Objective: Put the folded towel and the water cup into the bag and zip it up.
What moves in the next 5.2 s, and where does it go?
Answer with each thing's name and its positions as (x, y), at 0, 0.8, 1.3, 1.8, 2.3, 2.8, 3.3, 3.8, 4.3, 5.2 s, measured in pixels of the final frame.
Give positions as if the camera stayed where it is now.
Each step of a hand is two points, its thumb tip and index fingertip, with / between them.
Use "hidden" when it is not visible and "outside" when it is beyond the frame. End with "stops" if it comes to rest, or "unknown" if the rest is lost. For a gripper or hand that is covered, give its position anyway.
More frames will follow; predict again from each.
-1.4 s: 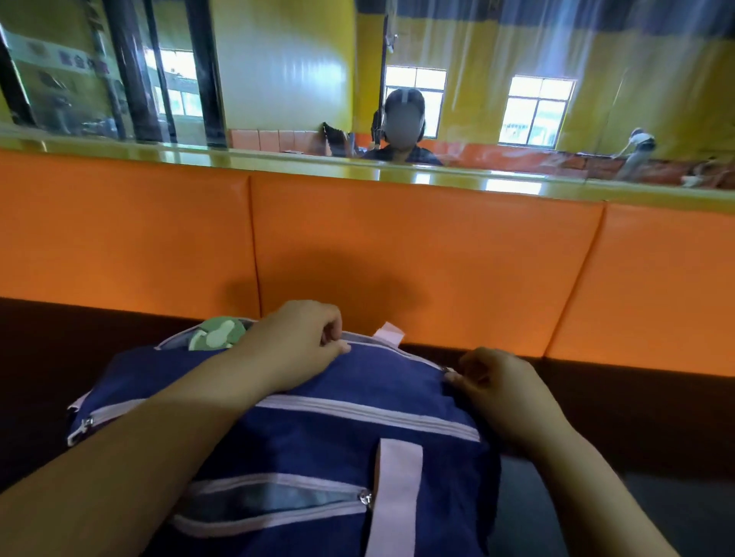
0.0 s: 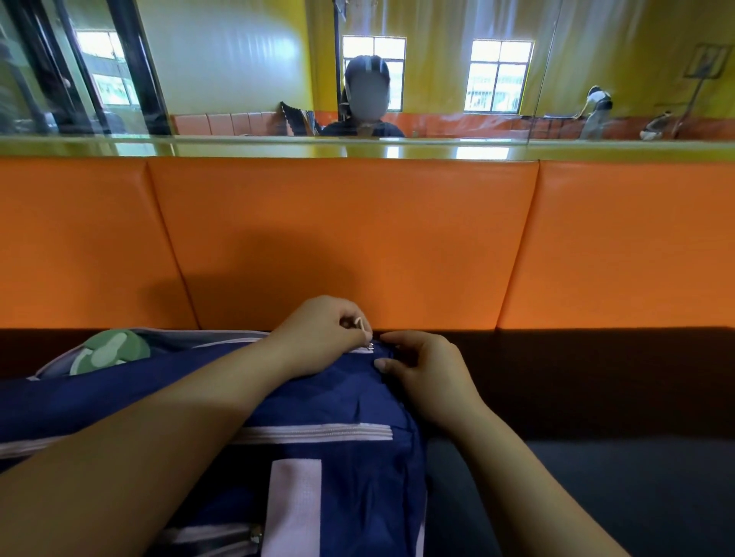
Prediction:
navy duffel bag with pink straps: (195, 482) (180, 495) (188, 501) (190, 498) (185, 503) (180, 508) (181, 516) (203, 521) (192, 512) (179, 520)
left hand: (373, 329)/(375, 335) (264, 315)/(264, 325) (160, 322)/(149, 336) (130, 340)/(130, 344) (129, 333)/(125, 359) (107, 331)/(96, 368) (99, 336)/(82, 373) (92, 348)/(95, 365) (125, 354)/(109, 364) (63, 335)/(17, 354)
right hand: (379, 358)/(381, 328) (313, 345)/(324, 329) (291, 336)/(302, 340) (185, 351)/(206, 353) (180, 347)/(197, 347) (171, 339)/(182, 339) (186, 347)/(193, 351) (214, 354)/(223, 360) (167, 363)/(193, 355) (166, 346)/(175, 347)

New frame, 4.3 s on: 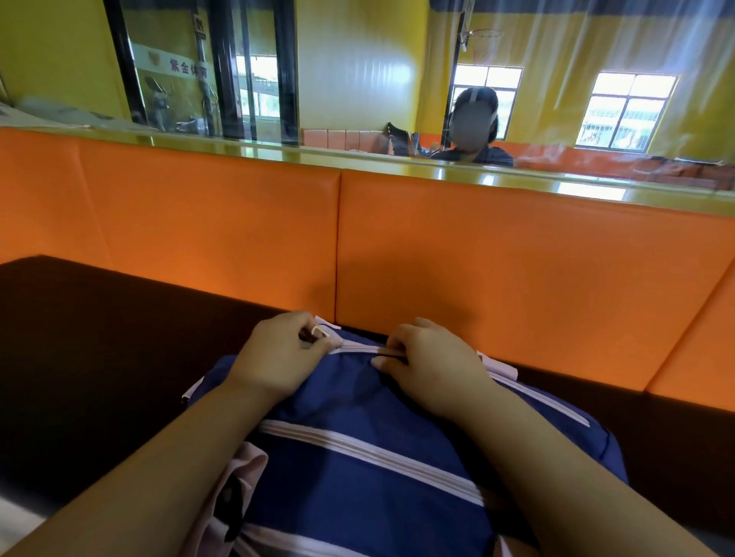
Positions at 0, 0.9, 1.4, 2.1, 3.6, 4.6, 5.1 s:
navy duffel bag with pink straps: (385, 488) (382, 492) (374, 493) (392, 555) outside (390, 541) (433, 473)
left hand: (333, 334)/(320, 339) (297, 308)/(277, 316) (258, 324)/(236, 336) (374, 432)/(361, 435) outside outside/(256, 506) (343, 470)/(344, 427)
right hand: (373, 350)/(386, 348) (375, 336)/(378, 338) (384, 340)/(384, 345) (455, 445)/(456, 428) outside outside/(484, 537) (521, 532)/(517, 470)

